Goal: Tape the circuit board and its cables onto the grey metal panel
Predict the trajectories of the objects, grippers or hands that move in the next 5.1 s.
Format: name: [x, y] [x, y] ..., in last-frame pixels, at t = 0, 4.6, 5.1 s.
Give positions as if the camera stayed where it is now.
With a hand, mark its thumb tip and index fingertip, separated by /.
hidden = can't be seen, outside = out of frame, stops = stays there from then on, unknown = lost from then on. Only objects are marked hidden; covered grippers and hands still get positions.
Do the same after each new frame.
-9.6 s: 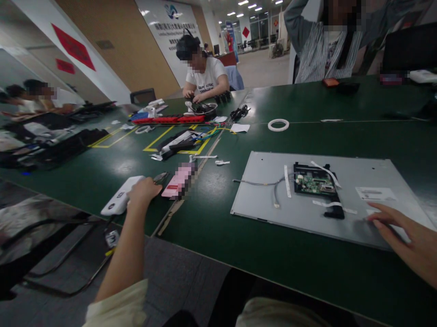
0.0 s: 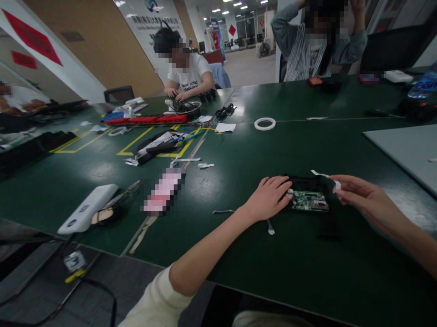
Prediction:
white tape strip: [326, 177] [264, 206] [263, 207]

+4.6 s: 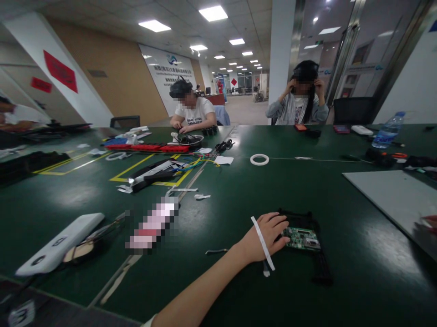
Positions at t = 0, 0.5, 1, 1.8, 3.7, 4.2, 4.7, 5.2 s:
white tape strip: hidden hidden [379, 190] [379, 190] hidden hidden hidden [384, 211]

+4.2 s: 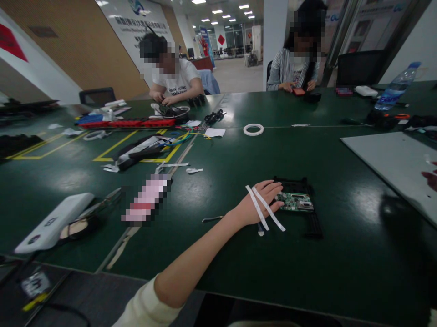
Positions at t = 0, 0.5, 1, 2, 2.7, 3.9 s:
white tape strip: hidden hidden [373, 172] [269, 193] [273, 195] [272, 192]
left hand: [283, 204]/[284, 189] [283, 205]/[285, 190] [283, 205]/[285, 190] [281, 206]/[283, 183] [285, 219]/[285, 187] [284, 219]/[288, 195]

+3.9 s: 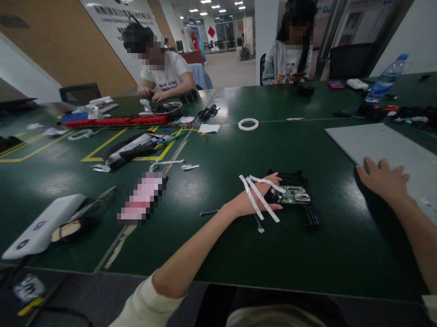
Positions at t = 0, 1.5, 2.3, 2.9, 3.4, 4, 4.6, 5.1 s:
grey metal panel: [393, 159] [342, 188] [324, 192] [320, 191] [303, 202] [299, 201] [297, 199] [293, 199]
circuit board in black frame with cables: [291, 193] [285, 191] [283, 191] [287, 189] [286, 188] [287, 186] [290, 183] [287, 182]
white tape strip: [251, 197] [247, 196] [249, 197] [249, 194] [249, 195] [249, 193] [252, 185] [251, 187]
white tape strip: [263, 200] [259, 199] [260, 199] [260, 197] [260, 198] [260, 195] [263, 186] [261, 188]
left hand: [280, 210]/[283, 187] [279, 206]/[279, 184] [275, 207]/[277, 185] [275, 207]/[278, 185] [275, 206]/[280, 185] [276, 204]/[279, 182] [278, 198]/[285, 178] [276, 199]/[283, 178]
right hand: [359, 166]/[367, 161] [319, 221]/[308, 195] [356, 176]/[365, 166] [346, 173]/[348, 162] [323, 180]/[325, 165] [323, 178]/[323, 165] stops

